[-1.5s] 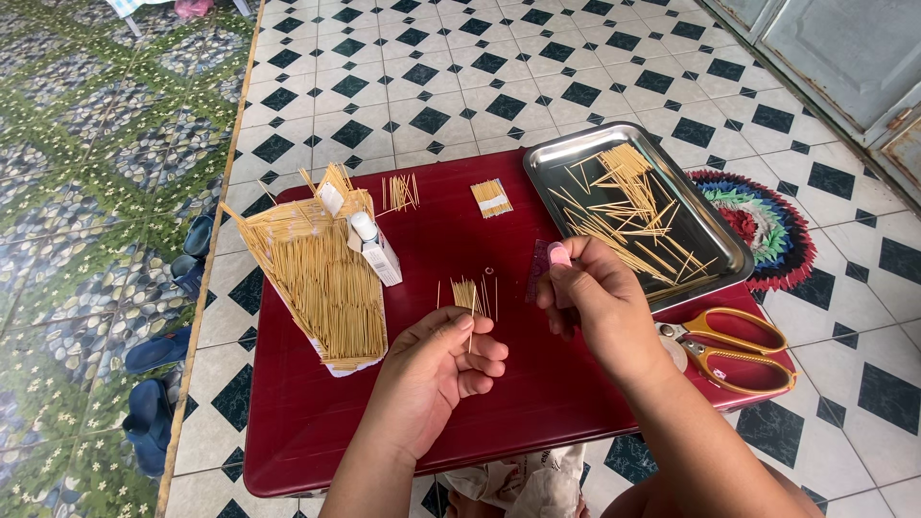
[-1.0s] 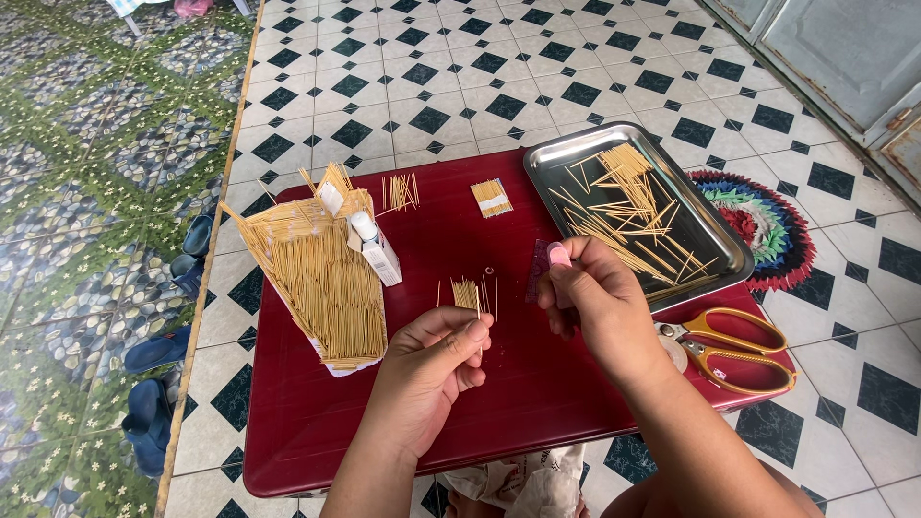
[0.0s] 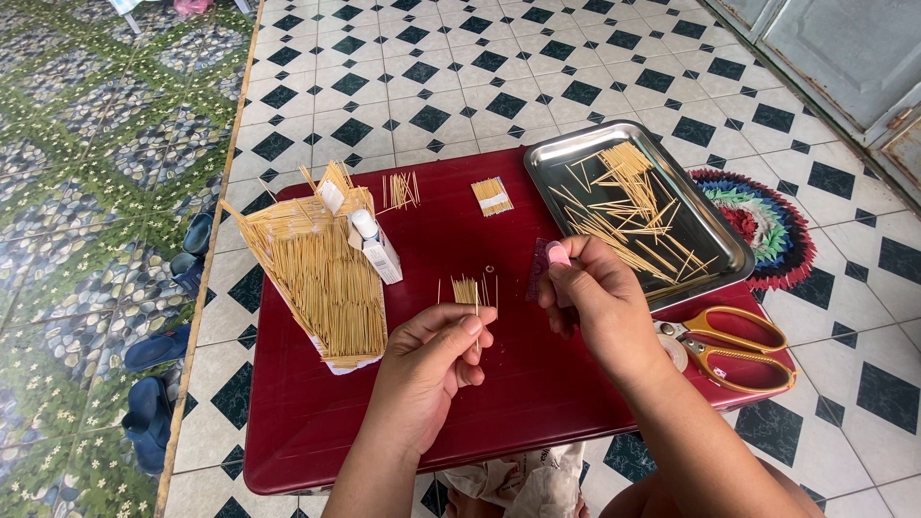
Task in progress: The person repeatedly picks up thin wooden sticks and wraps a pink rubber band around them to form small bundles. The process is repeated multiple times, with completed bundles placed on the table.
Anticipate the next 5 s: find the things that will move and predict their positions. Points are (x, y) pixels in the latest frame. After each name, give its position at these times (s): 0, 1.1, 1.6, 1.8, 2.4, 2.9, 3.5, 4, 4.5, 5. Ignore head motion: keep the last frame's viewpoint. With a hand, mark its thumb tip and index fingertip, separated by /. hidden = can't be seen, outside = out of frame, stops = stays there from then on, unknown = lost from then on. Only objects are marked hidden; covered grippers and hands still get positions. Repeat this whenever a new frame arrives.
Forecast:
pink nail clipper: (558, 260) (557, 261) (559, 261) (564, 268) (560, 289) (536, 325) (471, 169) (508, 158) (664, 205) (635, 233)
thin wooden toothpick: (476, 317) (480, 317) (483, 316) (480, 313) (477, 315) (495, 316) (462, 188) hidden hidden hidden
left hand: (476, 322)/(491, 311) (489, 333)/(478, 325) (486, 329)/(490, 317) (479, 323)/(492, 310) (486, 328)/(483, 320) (501, 330)/(499, 326) (541, 330)/(554, 327) (539, 320)/(549, 326) (478, 304)/(489, 308) (473, 303)/(481, 306)
right hand: (556, 257)/(550, 267) (555, 258)/(549, 268) (559, 265)/(548, 267) (560, 256)/(554, 271) (522, 323)/(518, 268) (497, 361)/(496, 287) (462, 208)/(465, 163) (489, 195)/(494, 147) (645, 237)/(666, 239) (634, 252)/(655, 260)

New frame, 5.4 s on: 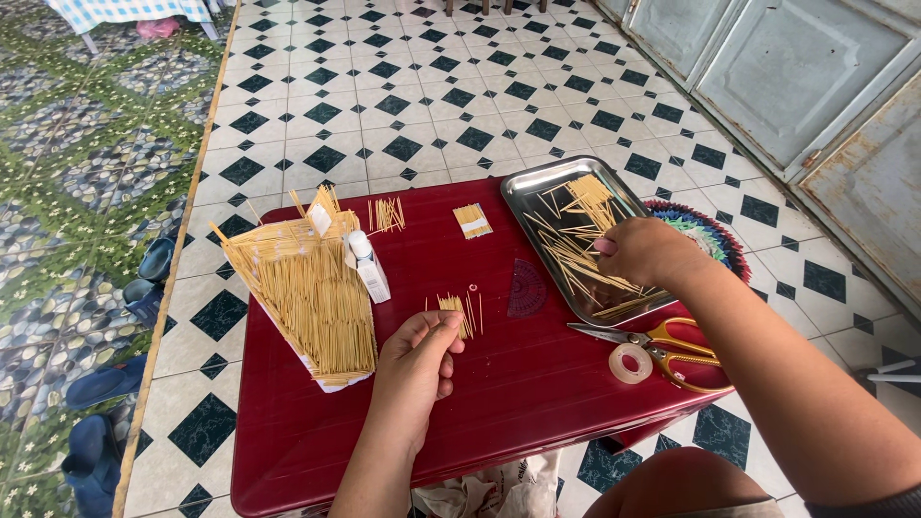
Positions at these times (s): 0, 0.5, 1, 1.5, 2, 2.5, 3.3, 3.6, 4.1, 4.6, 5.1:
pink nail clipper: (604, 246) (575, 257) (517, 324) (519, 330) (512, 340) (514, 338) (512, 339) (514, 329) (507, 324) (508, 317) (512, 303)
thin wooden toothpick: hidden (541, 264) (473, 336) (474, 334) (479, 342) (479, 342) (480, 343) (478, 333) (478, 340) stops
left hand: (457, 317)/(462, 319) (466, 323)/(474, 319) (473, 326)/(476, 333) (477, 334)/(478, 343) (480, 340)/(479, 349) (479, 338)/(479, 351) (480, 342)/(482, 352) (483, 343)/(488, 349) stops
right hand: (599, 255)/(623, 265) (554, 278)/(546, 289) (491, 343)/(492, 339) (486, 373)/(476, 302) (483, 378)/(472, 310) (493, 383)/(474, 308) (493, 381)/(479, 310) (486, 383)/(487, 289) (504, 347)/(479, 315) (507, 336)/(498, 319) (511, 312)/(518, 306)

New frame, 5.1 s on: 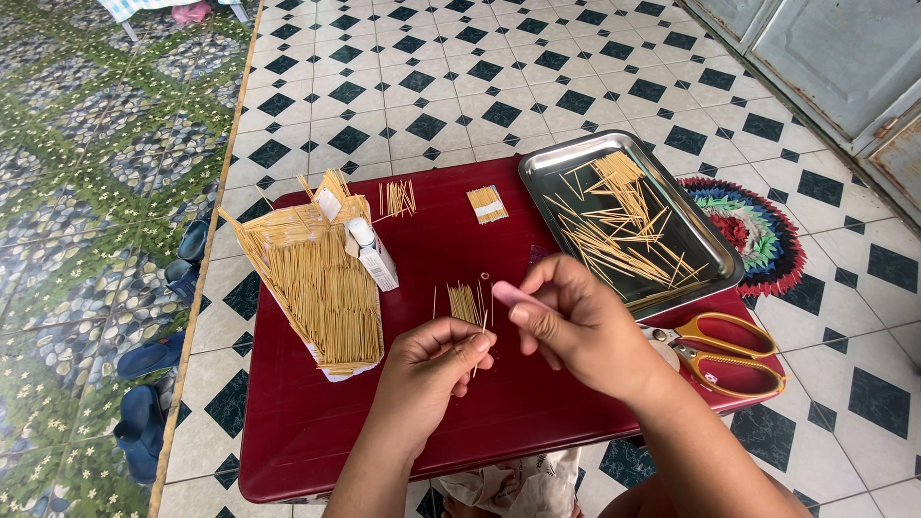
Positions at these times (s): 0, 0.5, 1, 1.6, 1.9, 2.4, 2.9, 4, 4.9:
pink nail clipper: (518, 299) (507, 329) (538, 299) (520, 323) (515, 330) (515, 331) (511, 333) (522, 322) (536, 308)
thin wooden toothpick: (481, 342) (478, 349) (473, 329) (473, 330) (481, 339) (484, 340) (484, 341) (477, 335) (461, 336)
left hand: (486, 338)/(495, 346) (486, 340)/(495, 351) (476, 331)/(486, 326) (475, 324)/(477, 331) (483, 333)/(486, 340) (483, 338)/(486, 347) (482, 339)/(482, 350) (476, 332)/(483, 340) (464, 335)/(461, 344)
right hand: (517, 309)/(525, 303) (502, 338)/(508, 329) (517, 326)/(513, 300) (491, 383)/(482, 292) (497, 386)/(473, 304) (501, 381)/(477, 307) (497, 382)/(477, 307) (495, 380)/(489, 294) (513, 335)/(505, 286)

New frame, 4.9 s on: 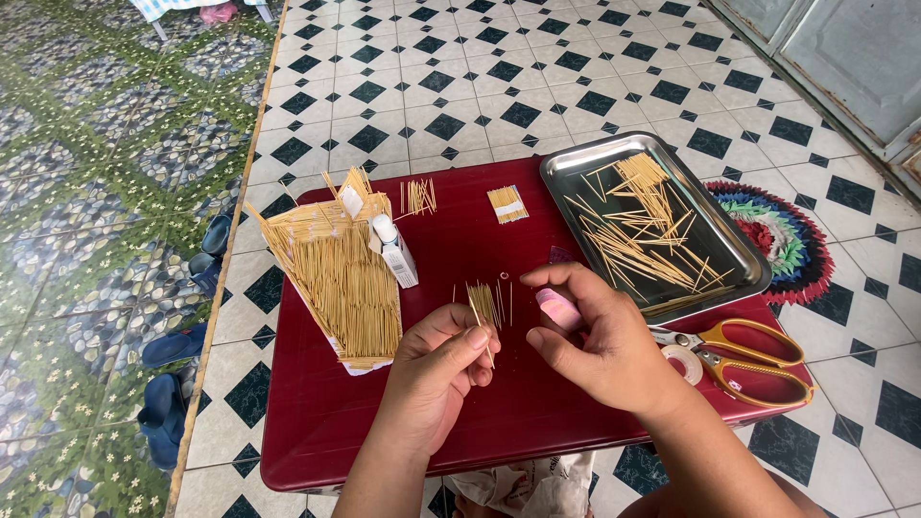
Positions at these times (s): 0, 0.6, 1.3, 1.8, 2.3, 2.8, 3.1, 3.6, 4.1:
pink nail clipper: (558, 308) (566, 304) (542, 326) (533, 306) (524, 326) (532, 304) (529, 307) (547, 284) (545, 324)
thin wooden toothpick: (482, 334) (485, 329) (477, 323) (504, 325) (502, 337) (505, 329) (504, 333) (504, 326) (493, 324)
left hand: (485, 333)/(482, 342) (482, 328)/(485, 340) (485, 325)/(484, 325) (500, 334)/(505, 340) (506, 337)/(507, 347) (501, 333)/(509, 343) (503, 334)/(508, 345) (503, 333)/(504, 343) (494, 327)/(494, 329)
right hand: (534, 335)/(527, 285) (539, 318)/(531, 291) (508, 340)/(511, 347) (534, 311)/(538, 323) (513, 333)/(513, 339) (525, 312)/(527, 319) (521, 317)/(521, 320) (540, 292)/(541, 296) (511, 374)/(509, 287)

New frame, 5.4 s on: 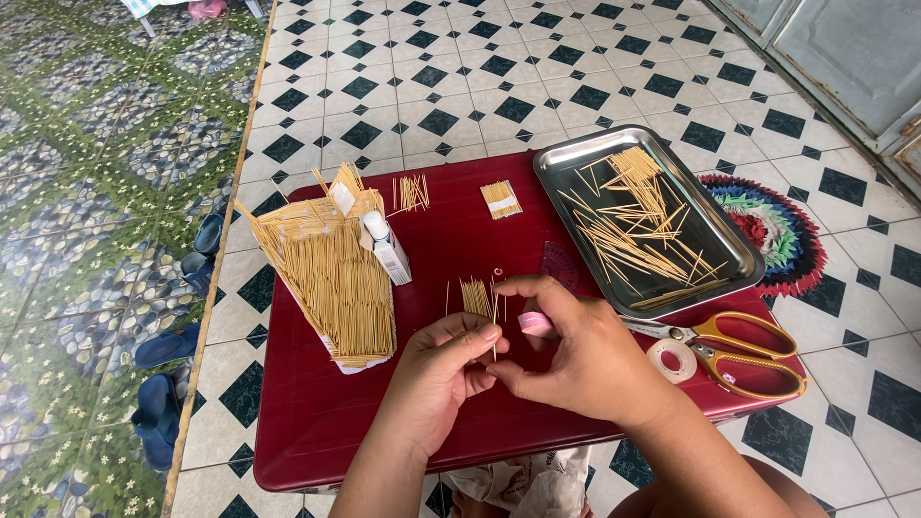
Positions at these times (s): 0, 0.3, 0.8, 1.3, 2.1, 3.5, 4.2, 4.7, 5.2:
pink nail clipper: (537, 324) (533, 326) (532, 327) (531, 326) (540, 319) (534, 201) (527, 179) (693, 245) (628, 233)
thin wooden toothpick: (495, 328) (494, 328) (496, 329) (495, 329) (484, 319) (487, 206) hidden hidden hidden
left hand: (495, 328)/(495, 333) (495, 329)/(496, 331) (497, 330)/(497, 334) (495, 329)/(495, 333) (479, 321)/(478, 331) (514, 317)/(530, 320) (515, 318)/(534, 316) (474, 313)/(492, 309) (464, 318)/(482, 313)
right hand: (508, 368)/(498, 293) (506, 370)/(496, 295) (506, 371)/(497, 295) (499, 374)/(496, 295) (498, 374)/(502, 276) (515, 209)/(512, 214) (524, 194)/(548, 203) (666, 245)/(673, 240) (628, 230)/(637, 248)

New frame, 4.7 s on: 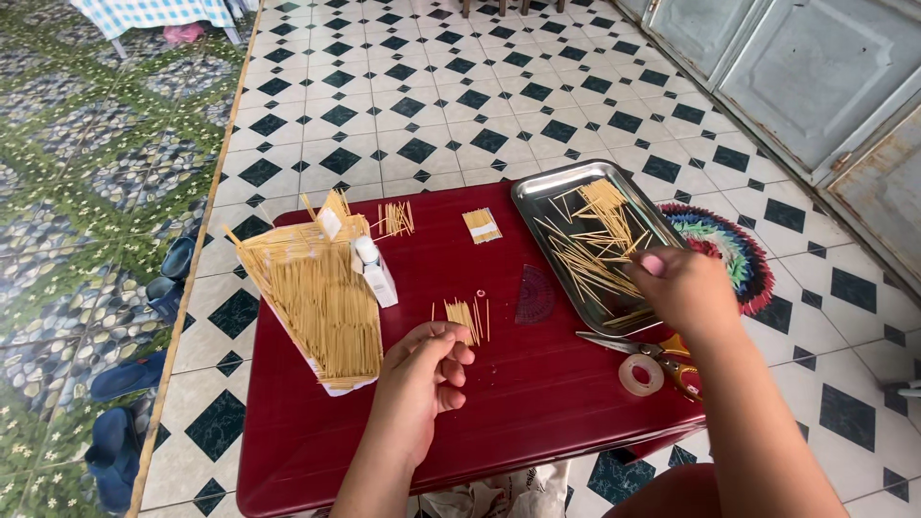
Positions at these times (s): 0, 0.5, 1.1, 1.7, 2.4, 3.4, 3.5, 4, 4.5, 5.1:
pink nail clipper: (653, 265) (595, 254) (602, 255) (606, 258) (623, 250) (512, 347) (509, 350) stops
thin wooden toothpick: hidden hidden hidden hidden (639, 236) (459, 341) (461, 343) (466, 345) stops
left hand: (451, 335)/(468, 331) (441, 340)/(459, 335) (442, 336)/(460, 330) (442, 336)/(460, 330) (443, 333)/(461, 330) (462, 337)/(471, 331) (464, 338)/(473, 333) (470, 342)/(477, 342) (473, 345)/(477, 350) (470, 346)/(474, 350)
right hand: (629, 265)/(636, 260) (594, 251)/(604, 267) (599, 253)/(614, 267) (603, 255)/(614, 270) (618, 251)/(627, 273) (473, 391)/(467, 295) (475, 388)/(463, 297) (475, 381)/(460, 308) (478, 380)/(467, 313) (475, 383)/(463, 317)

